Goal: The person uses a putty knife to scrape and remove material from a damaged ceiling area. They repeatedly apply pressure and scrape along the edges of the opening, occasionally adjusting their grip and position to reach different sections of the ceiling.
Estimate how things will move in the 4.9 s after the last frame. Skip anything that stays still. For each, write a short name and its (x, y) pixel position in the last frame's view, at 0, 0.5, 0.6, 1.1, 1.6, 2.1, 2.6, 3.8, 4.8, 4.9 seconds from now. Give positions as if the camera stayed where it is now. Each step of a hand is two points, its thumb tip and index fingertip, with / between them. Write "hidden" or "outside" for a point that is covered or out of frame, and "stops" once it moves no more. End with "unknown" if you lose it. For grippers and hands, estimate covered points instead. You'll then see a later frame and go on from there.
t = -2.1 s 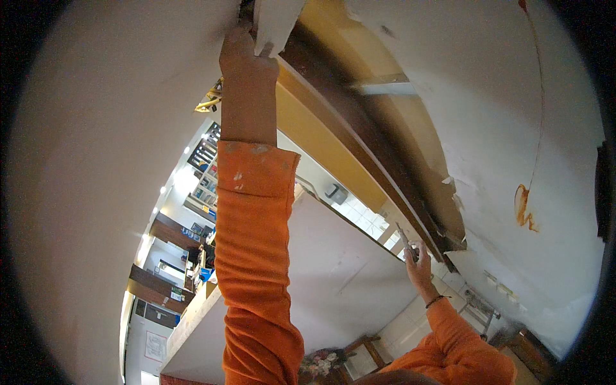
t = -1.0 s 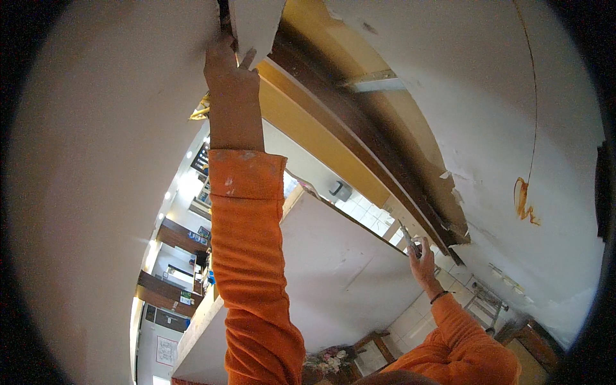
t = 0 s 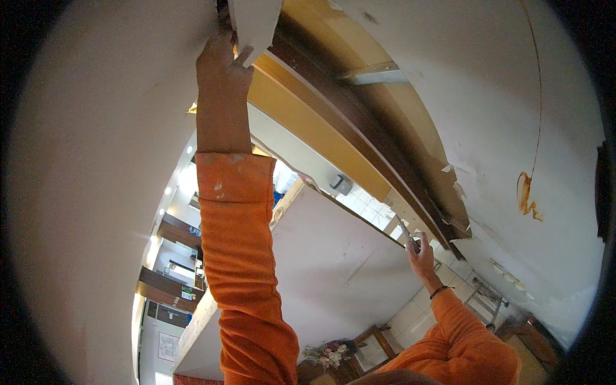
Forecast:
dusty narrow-bladed hand tool: (409, 237) (405, 217) (393, 199) (338, 119) (349, 115) (334, 84) (315, 57) (316, 41) (328, 40) (330, 41)
long white plasterboard strip: (257, 21) (261, 6) (259, 12) (259, 12) (259, 12) (259, 12) (259, 12) outside outside outside
left hand: (252, 50)/(242, 31) (254, 65)/(256, 56) (275, 80)/(275, 65) (274, 78)/(285, 69) (286, 73)/(299, 66) (286, 39)/(298, 32) (268, 21)/(269, 9) (275, 3)/(288, 0) (285, 13)/(292, 4) (282, 10)/(287, 2)
right hand: (410, 241)/(415, 238) (403, 227)/(408, 217) (392, 211)/(397, 196) (342, 142)/(344, 119) (353, 131)/(355, 114) (339, 104)/(340, 83) (315, 72)/(315, 55) (321, 58)/(327, 34) (321, 45)/(319, 30) (322, 46)/(321, 31)

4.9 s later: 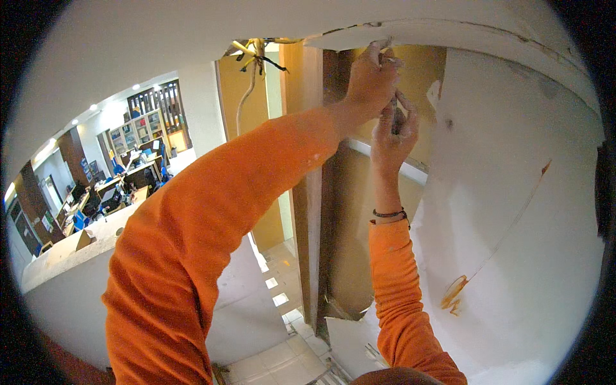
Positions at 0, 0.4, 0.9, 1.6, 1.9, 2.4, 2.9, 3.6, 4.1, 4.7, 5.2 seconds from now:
dusty narrow-bladed hand tool: (396, 106) (394, 100) (396, 117) (392, 162) (417, 198) (432, 190) (391, 189) (397, 202) (388, 197) (388, 199) (434, 211)
long white plasterboard strip: (454, 36) (450, 38) (453, 48) (455, 45) (453, 55) (453, 46) stops
left hand: (392, 56)/(394, 54) (394, 45)/(393, 52) (397, 67)/(392, 69) (347, 74)/(348, 69) (348, 87)/(350, 79) (360, 94)/(359, 85) (384, 137)/(388, 135) (383, 152)/(387, 150) (378, 150)/(384, 150) (386, 161)/(390, 163) (342, 98)/(332, 74)
right hand: (389, 104)/(395, 94) (389, 109)/(396, 99) (386, 122)/(393, 113) (386, 175)/(397, 163) (411, 211)/(425, 197) (427, 202)/(436, 182) (384, 205)/(395, 180) (389, 217)/(400, 193) (384, 214)/(389, 191) (377, 210)/(389, 193) (424, 224)/(435, 207)

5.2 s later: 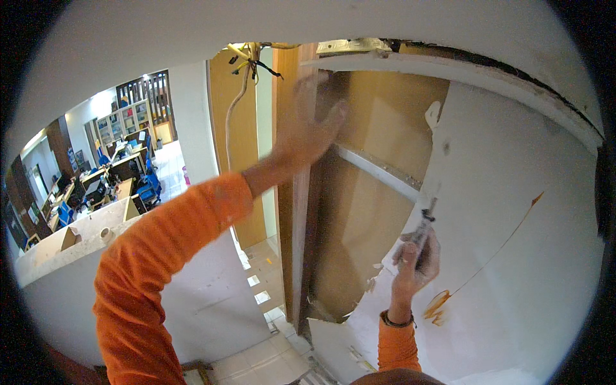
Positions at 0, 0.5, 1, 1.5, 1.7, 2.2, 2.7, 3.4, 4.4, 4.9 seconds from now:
dusty narrow-bladed hand tool: (423, 233) (495, 271) (506, 275) (504, 274) (506, 272) (506, 272) (504, 272) (505, 272) (502, 274) (499, 279)
long white plasterboard strip: (458, 71) (461, 75) (462, 81) (463, 84) (461, 82) (462, 85) (464, 85) (461, 85) (461, 86) (463, 80)
left hand: (341, 115)/(333, 88) (349, 66)/(354, 59) (348, 63)/(352, 60) (350, 67)/(350, 66) (358, 61)/(357, 64) (369, 62)/(365, 66) (365, 67)/(368, 64) (370, 65)/(371, 63) (370, 67)/(365, 63) (325, 72)/(315, 67)
right hand: (413, 245)/(424, 228) (485, 277)/(496, 265) (497, 282)/(509, 270) (495, 282)/(505, 269) (496, 281)/(506, 268) (497, 282)/(506, 269) (496, 282)/(506, 268) (495, 282)/(505, 268) (491, 283)/(504, 270) (489, 288)/(501, 275)

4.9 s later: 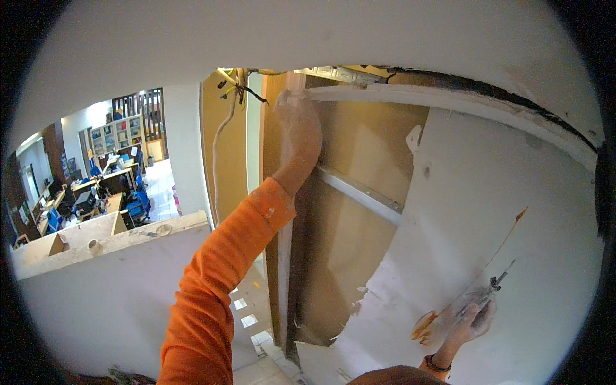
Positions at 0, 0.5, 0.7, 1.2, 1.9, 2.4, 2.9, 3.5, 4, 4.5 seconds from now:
dusty narrow-bladed hand tool: (485, 295) (486, 297) (487, 301) (483, 304) (479, 309) (481, 314) stops
long white plasterboard strip: (441, 98) (436, 71) (437, 69) (415, 69) (404, 66) (380, 63) (351, 54) (349, 49) (345, 43) (347, 44)
left hand: (303, 96)/(294, 91) (296, 80)/(312, 66) (301, 74)/(311, 69) (291, 70)/(300, 71) (314, 100)/(302, 71) (319, 94)/(304, 74) (302, 88)/(296, 82) (295, 88)/(290, 84) (288, 78)/(284, 66) (297, 76)/(297, 74)
right hand: (475, 305)/(487, 290) (475, 308)/(488, 292) (474, 312)/(483, 297) (470, 316)/(479, 301) (468, 317)/(481, 305) (470, 324)/(482, 310) (474, 328)/(484, 315) (468, 326)/(482, 313) (471, 327)/(481, 314) (464, 325)/(478, 314)

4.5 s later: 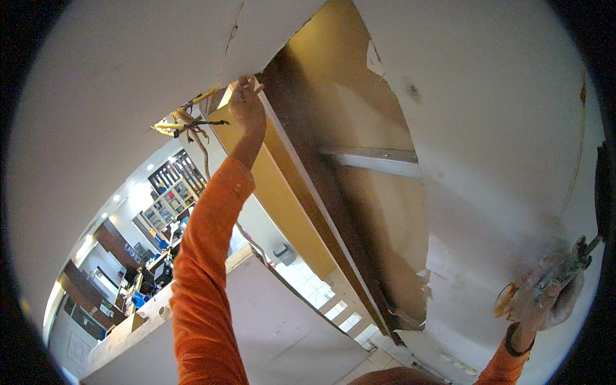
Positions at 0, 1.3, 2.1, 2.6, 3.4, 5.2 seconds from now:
dusty narrow-bladed hand tool: (569, 267) (552, 267) (531, 255) (516, 243) (329, 186) (309, 40)
long white plasterboard strip: (271, 19) (258, 15) outside outside outside (247, 7)
left hand: (246, 80)/(249, 77) (233, 69)/(245, 77) (237, 72)/(237, 68) (233, 62)/(240, 67) (237, 58)/(232, 75) (204, 97)/(217, 86)
right hand: (553, 289)/(568, 262) (541, 287)/(555, 255) (520, 280)/(542, 252) (512, 275)/(533, 244) (326, 202)/(333, 180) (279, 33)/(284, 38)

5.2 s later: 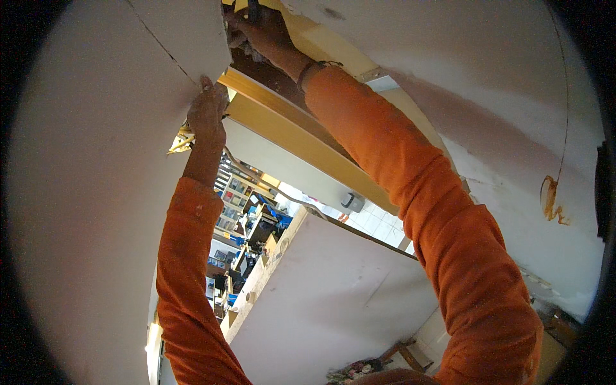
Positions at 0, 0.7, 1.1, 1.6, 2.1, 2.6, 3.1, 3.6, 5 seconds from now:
dusty narrow-bladed hand tool: (253, 13) (253, 19) (240, 19) (247, 10) (248, 14) (251, 15) (254, 15) (257, 17) (263, 61)
long white plasterboard strip: (188, 21) (200, 31) (182, 30) (198, 22) (201, 29) (207, 41) (208, 33) (210, 30) (197, 25)
left hand: (205, 103)/(209, 88) (218, 88)/(224, 77) (223, 82)/(223, 75) (243, 67)/(239, 62) (255, 64)/(248, 56) (249, 68)/(243, 58) (223, 73)/(223, 65) (221, 70)/(222, 65) (215, 63)/(223, 59)
right hand: (223, 25)/(233, 25) (232, 26)/(238, 31) (214, 25)/(217, 23) (224, 22)/(232, 20) (227, 16)/(236, 15) (227, 18)/(235, 29) (233, 15)/(235, 29) (231, 21)/(237, 30) (269, 78)/(266, 53)

